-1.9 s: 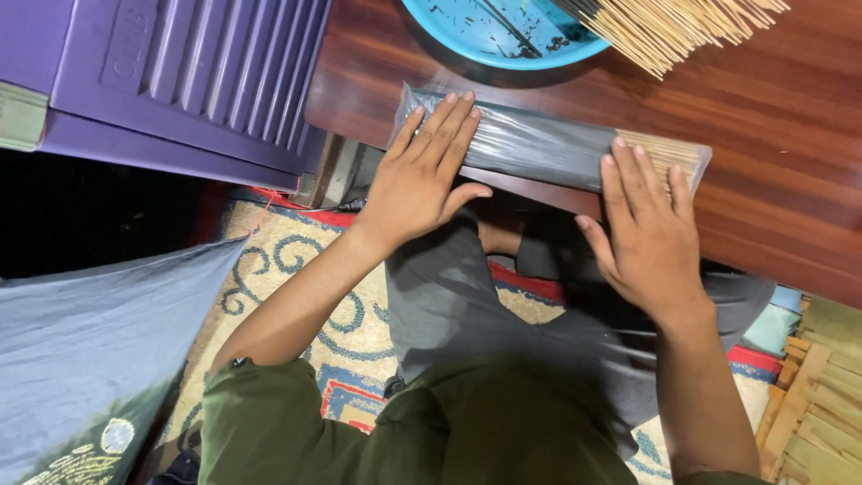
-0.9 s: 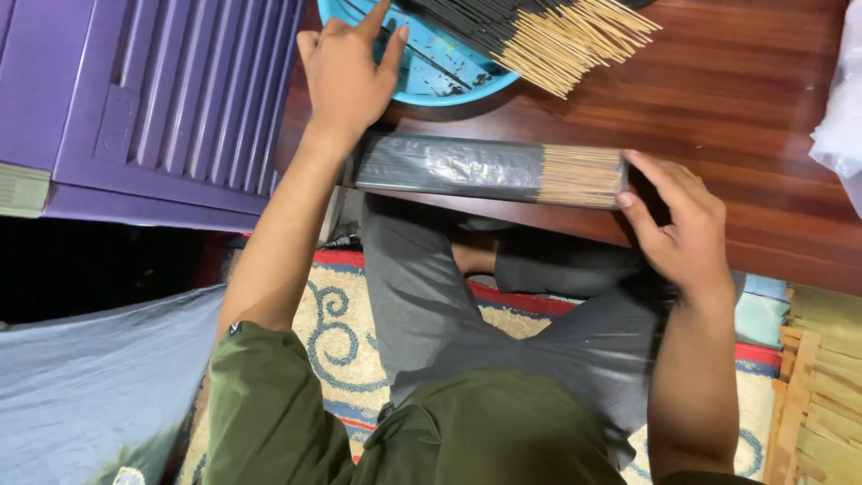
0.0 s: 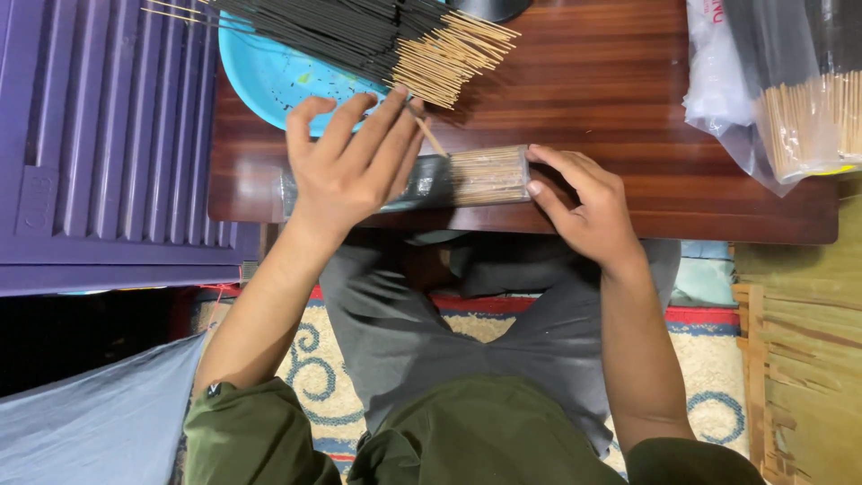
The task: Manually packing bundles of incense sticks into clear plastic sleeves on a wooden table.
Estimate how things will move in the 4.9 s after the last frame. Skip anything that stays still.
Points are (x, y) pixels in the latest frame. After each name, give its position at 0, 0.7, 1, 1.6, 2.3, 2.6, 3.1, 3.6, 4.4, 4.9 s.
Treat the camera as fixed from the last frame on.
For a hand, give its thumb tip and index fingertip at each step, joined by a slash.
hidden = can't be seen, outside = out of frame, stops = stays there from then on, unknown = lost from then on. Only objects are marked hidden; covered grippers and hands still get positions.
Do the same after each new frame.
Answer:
clear plastic sleeve of incense sticks: (415, 182) (375, 187) (375, 187) (375, 187) (396, 197) (396, 197) (331, 174) (321, 173) (316, 166) (314, 169)
single black incense stick: (404, 105) (578, 168) (534, 176) (533, 156) (585, 84) (598, 78) (626, 130) (574, 97) (555, 102) (549, 97)
left hand: (411, 106)/(410, 93) (509, 153)/(515, 156) (483, 150)/(506, 175) (480, 167)/(504, 148) (508, 210)/(508, 192) (498, 204)/(502, 190) (447, 174)/(438, 161) (449, 170)/(444, 155) (428, 171)/(427, 167) (419, 170)/(408, 156)
right hand: (530, 187)/(533, 149) (588, 156)/(590, 119) (640, 170)/(606, 148) (557, 234)/(550, 203) (550, 186)/(542, 161) (536, 160)/(528, 149) (500, 158)/(498, 156) (473, 151)/(471, 151) (501, 150)/(503, 133) (498, 157)/(498, 142)

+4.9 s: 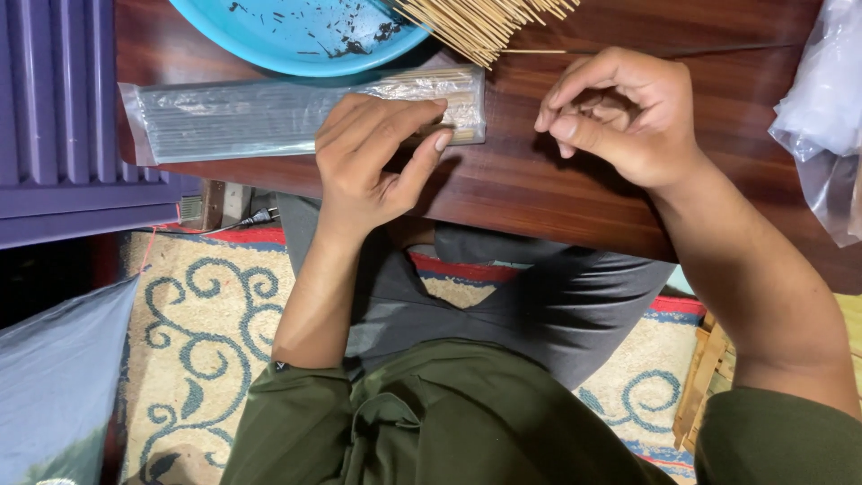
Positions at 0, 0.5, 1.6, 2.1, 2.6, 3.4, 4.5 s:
single black incense stick: (660, 51) (553, 101) (569, 72) (536, 73) (650, 49) (646, 82) (587, 56)
left hand: (450, 129)/(441, 106) (464, 120)/(462, 111) (365, 112)/(363, 109) (334, 122)/(312, 95) (422, 118)/(408, 113) (459, 133)/(453, 121) (466, 122)/(453, 105)
right hand: (558, 125)/(564, 104) (559, 103)/(552, 84) (607, 52)/(607, 49) (602, 57)/(612, 53) (602, 92)/(620, 73) (576, 118)/(585, 77) (615, 31)/(610, 38)

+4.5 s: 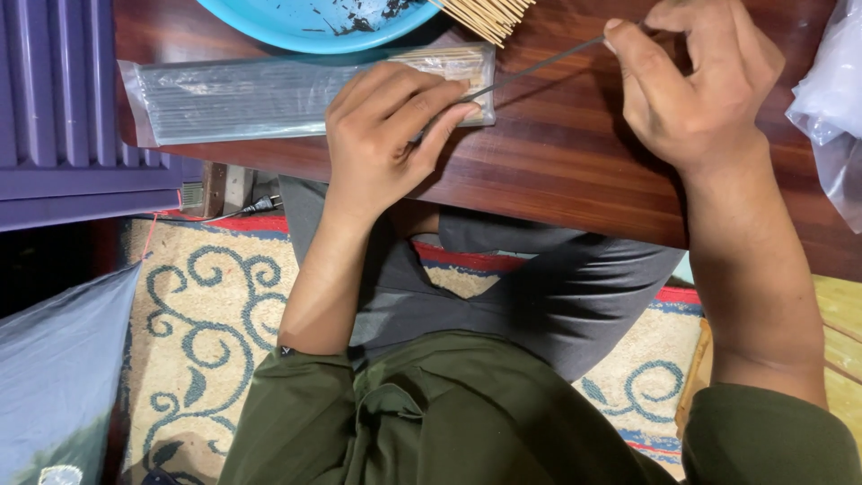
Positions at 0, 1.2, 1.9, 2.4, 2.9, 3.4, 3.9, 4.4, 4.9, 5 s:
clear plastic sleeve of incense sticks: (307, 97) (306, 98) (309, 99) (304, 100) (302, 103) (303, 110) (289, 115) stops
single black incense stick: (599, 40) (616, 29) (538, 92) (537, 88) (558, 79) (586, 77) (540, 96) (513, 103) stops
left hand: (474, 106)/(462, 88) (473, 87)/(463, 78) (478, 95)/(479, 78) (476, 103)/(474, 81) (467, 104)/(464, 73) (467, 100)/(463, 73) (467, 105)/(467, 76) (473, 105)/(470, 82) (478, 107)/(468, 90) (471, 107)/(468, 90)
right hand: (628, 16)/(623, 22) (655, 26)/(633, 10) (547, 67)/(552, 71) (538, 77)/(545, 81) (583, 66)/(582, 68) (634, 63)/(629, 60) (577, 91)/(571, 87) (527, 98)/(524, 94) stops

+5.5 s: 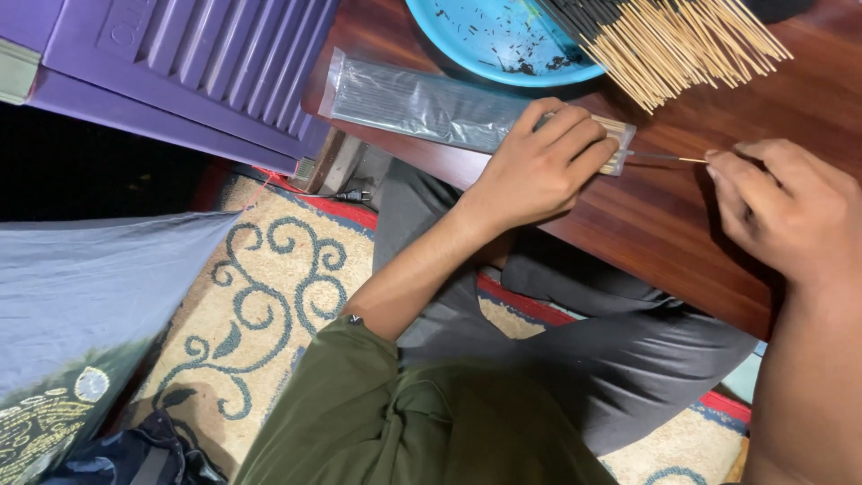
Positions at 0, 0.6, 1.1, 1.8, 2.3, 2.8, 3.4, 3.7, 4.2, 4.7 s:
clear plastic sleeve of incense sticks: (477, 117) (476, 114) (480, 118) (489, 118) (499, 123) (506, 132) (507, 133) (497, 132) stops
single black incense stick: (646, 156) (644, 167) (652, 171) (632, 173) (637, 178) hidden hidden hidden hidden hidden
left hand: (598, 157)/(613, 136) (601, 162)/(614, 142) (600, 163)/(617, 145) (612, 155)/(624, 149) (623, 160)/(632, 159) (628, 176)/(639, 179) (630, 185)/(637, 179) (626, 162)/(642, 110) (623, 155)/(640, 94) (626, 156)/(640, 104)
right hand: (727, 157)/(720, 153) (685, 169)/(679, 164) (719, 171)/(718, 177) (661, 183)/(652, 177) (659, 180)/(650, 178) (647, 180)/(652, 163) (658, 180)/(640, 180) (655, 182)/(647, 178) (658, 182)/(661, 177) (660, 182)/(666, 177)

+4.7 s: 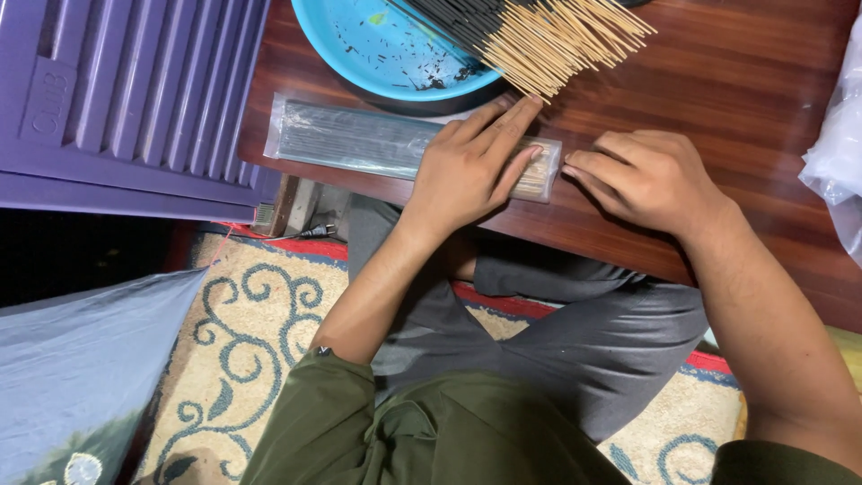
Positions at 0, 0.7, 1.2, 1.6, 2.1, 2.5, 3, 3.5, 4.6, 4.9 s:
single black incense stick: hidden hidden (439, 48) (445, 62) (478, 93) (486, 96) (486, 95) (562, 64) (655, 46) (643, 62)
left hand: (536, 145)/(532, 96) (531, 154)/(538, 131) (530, 150)/(538, 117) (530, 171)/(542, 146) (543, 221)/(576, 186) (548, 228)/(587, 195) (548, 224)/(583, 191) (541, 161)/(551, 120) (518, 136)/(490, 80) (515, 134)/(483, 73)
right hand: (575, 162)/(578, 156) (577, 158)/(578, 150) (577, 160)/(577, 151) (578, 160)/(576, 145) (597, 172)/(574, 153) (590, 183)/(561, 157) (580, 181)/(556, 135) (712, 87)/(739, 84) outside/(847, 76) (857, 69)/(846, 74)

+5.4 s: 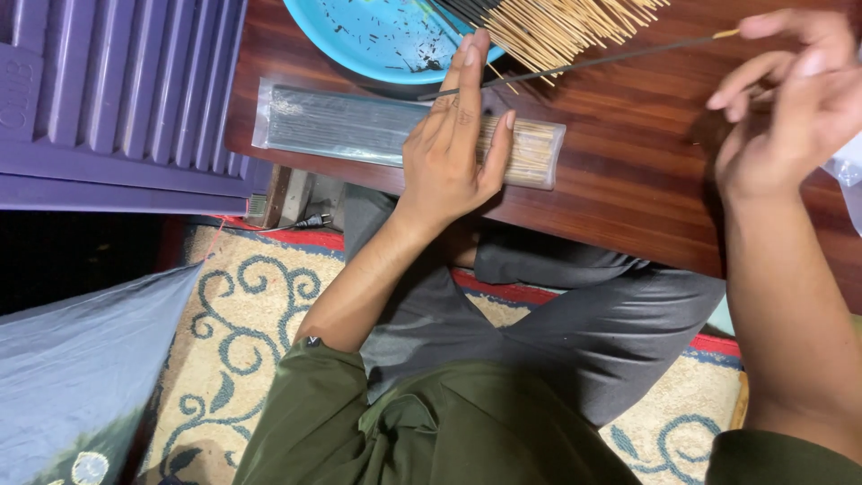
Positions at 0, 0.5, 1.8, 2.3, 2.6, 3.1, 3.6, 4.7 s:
single black incense stick: (626, 57) (592, 122) (709, 54) (702, 66) (704, 73) (721, 73) (691, 82) (613, 132)
left hand: (506, 112)/(470, 52) (514, 119)/(489, 66) (539, 145)/(537, 137) stops
right hand: (796, 73)/(803, 14) (610, 113)/(610, 111) (737, 56)/(727, 36) (742, 71)/(716, 45) (740, 72)/(719, 52) (768, 62)/(743, 49) (731, 79)/(704, 69) (607, 135)/(596, 125)

